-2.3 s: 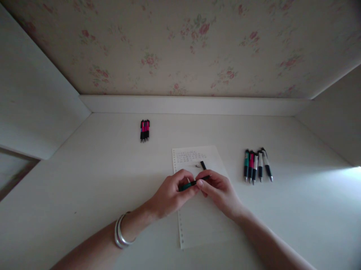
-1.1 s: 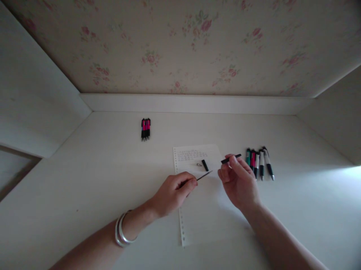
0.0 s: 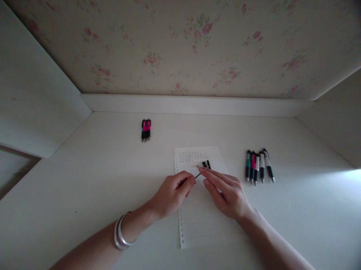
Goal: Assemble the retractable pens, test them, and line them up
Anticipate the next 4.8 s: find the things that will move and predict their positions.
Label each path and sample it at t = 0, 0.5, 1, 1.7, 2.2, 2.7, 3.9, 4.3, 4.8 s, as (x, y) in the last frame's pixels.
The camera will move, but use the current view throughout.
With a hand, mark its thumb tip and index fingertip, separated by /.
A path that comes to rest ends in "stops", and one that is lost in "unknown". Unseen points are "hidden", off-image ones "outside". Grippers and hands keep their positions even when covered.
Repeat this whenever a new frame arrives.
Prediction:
green upper pen barrel: hidden (184, 183) (184, 183) (184, 182) (187, 180) (190, 178) (193, 177) (191, 173) (189, 169)
thin ink refill: (196, 176) (197, 176) (197, 175) (197, 175) (223, 162) (214, 165) stops
small metal pen spring: (202, 171) hidden hidden (212, 165) stops
left hand: (196, 178)/(193, 190) (194, 178)/(192, 189) (194, 178)/(192, 189) (195, 177)/(194, 188) (196, 179)/(195, 189) (193, 179)/(198, 179) (193, 178)/(196, 175) (192, 183)/(198, 176) (192, 185)/(197, 172)
right hand: (208, 184)/(199, 172) (217, 165)/(213, 167) (212, 167)/(208, 170) (212, 181)/(206, 172) (229, 163)/(222, 161) (219, 162)/(215, 166) (204, 174)/(201, 178) (219, 162)/(220, 167) (218, 165)/(216, 167)

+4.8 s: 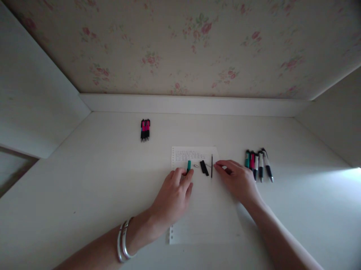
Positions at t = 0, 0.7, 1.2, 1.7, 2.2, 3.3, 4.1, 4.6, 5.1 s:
small metal pen spring: (209, 166) (209, 166) (209, 166) (209, 166) (209, 166) (209, 166) (214, 164) (198, 185) (191, 180)
left hand: (191, 184)/(196, 172) (203, 212)/(197, 216) (201, 212)/(194, 220) (200, 207)/(193, 216) (200, 203)/(196, 212) (199, 200)/(194, 209) (198, 197)/(195, 203) (196, 190)/(201, 185) (191, 182)/(192, 182)
right hand: (217, 165)/(215, 166) (227, 156)/(223, 164) (228, 158)/(225, 167) (222, 160)/(219, 169) (221, 159)/(218, 165) (219, 166)/(213, 165) (217, 164)/(212, 166) (197, 184)/(192, 194) (213, 163)/(217, 173)

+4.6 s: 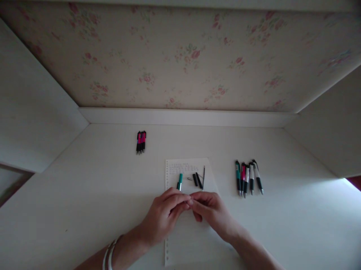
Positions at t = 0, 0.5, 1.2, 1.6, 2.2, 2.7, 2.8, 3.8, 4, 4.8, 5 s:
thin ink refill: (204, 178) (204, 178) (207, 175) (209, 174) (214, 174) (199, 183) (197, 184) (197, 184) (196, 183) (205, 176) (206, 175)
small metal pen spring: (189, 200) (183, 195) (185, 197) (185, 198) (185, 196) (186, 195) (185, 195) (185, 194) (184, 193) hidden hidden
left hand: (187, 205)/(192, 200) (183, 196)/(185, 197) (185, 200)/(184, 200) (185, 199)/(187, 201) (185, 199)/(186, 200) (186, 199)/(183, 197) (186, 199)/(184, 200) (185, 198)/(184, 196) (185, 198)/(183, 195) (181, 195)/(181, 186) (176, 191)/(180, 185)
right hand: (187, 199)/(184, 209) (205, 175)/(210, 185) (207, 176)/(209, 183) (208, 176)/(212, 181) (215, 178)/(215, 183) (200, 179)/(198, 188) (198, 180)/(196, 190) (198, 182)/(193, 190) (197, 180)/(194, 189) (207, 173)/(205, 178) (209, 172)/(207, 177)

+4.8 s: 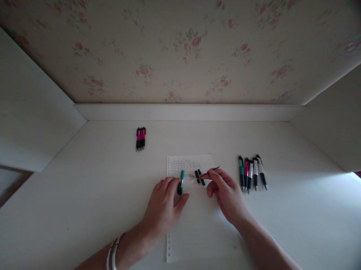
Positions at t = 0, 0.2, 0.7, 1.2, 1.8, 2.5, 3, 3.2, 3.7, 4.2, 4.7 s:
green upper pen barrel: (180, 182) (185, 184) (183, 182) (183, 182) (187, 184) (189, 187) (181, 199) (182, 199) (179, 191) stops
thin ink refill: (208, 173) (208, 172) (210, 171) (210, 171) (207, 176) (206, 178) (195, 188) (195, 188) (185, 180) (183, 179) (184, 183)
left hand: (183, 192)/(183, 183) (178, 189)/(182, 182) (173, 181)/(175, 177) (174, 181)/(176, 178) (179, 185)/(180, 182) (183, 190)/(184, 187) (187, 201)/(193, 193) (186, 201)/(193, 193) (181, 194)/(186, 182) (182, 191)/(182, 187) (182, 191)/(184, 192)
right hand: (210, 170)/(208, 175) (211, 169)/(209, 174) (213, 168)/(212, 173) (212, 168)/(211, 174) (206, 174)/(201, 179) (204, 178)/(200, 186) (194, 190)/(196, 206) (193, 190)/(191, 201) (209, 172)/(207, 173) (207, 179)/(206, 178) (206, 178)/(201, 171)

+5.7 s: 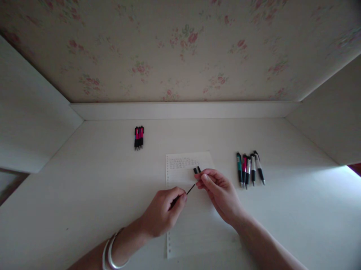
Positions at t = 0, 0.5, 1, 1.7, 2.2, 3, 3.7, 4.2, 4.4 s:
black lower pen barrel: (200, 171) (200, 171) (200, 171) (200, 171) (199, 174) (202, 173) (204, 171) (192, 184) (191, 186)
left hand: (187, 195)/(185, 207) (187, 196)/(185, 208) (187, 195)/(186, 205) (186, 195)/(186, 204) (187, 195)/(186, 204) (188, 195)/(186, 205) (188, 195)/(186, 205) (189, 196)/(189, 200) (189, 198)/(190, 195)
right hand: (202, 176)/(200, 176) (202, 176)/(201, 176) (195, 186)/(196, 174) (203, 185)/(198, 184) (201, 186)/(197, 187) (205, 175)/(198, 165) (208, 172)/(207, 165) (196, 185)/(193, 173) (192, 189)/(190, 188)

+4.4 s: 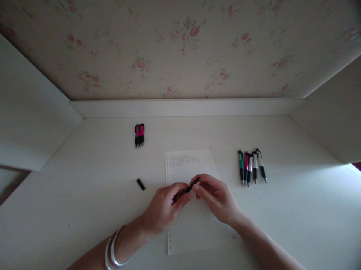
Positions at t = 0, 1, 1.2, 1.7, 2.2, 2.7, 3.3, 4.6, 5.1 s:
black lower pen barrel: (193, 184) (197, 191) (195, 189) (195, 189) (194, 192) (194, 193) stops
left hand: (190, 195)/(191, 192) (191, 198)/(191, 194) (189, 196)/(191, 194) (188, 195)/(191, 197) (189, 197)/(191, 202) (189, 198)/(192, 202) (193, 204)/(192, 196) (191, 202)/(191, 202) (191, 203)/(192, 197)
right hand: (193, 186)/(191, 185) (190, 192)/(193, 196) (190, 194)/(188, 185) (191, 196)/(187, 189) (191, 195)/(186, 189) (192, 196)/(186, 191) (190, 199)/(188, 197) (192, 201)/(185, 190) (190, 199)/(188, 198)

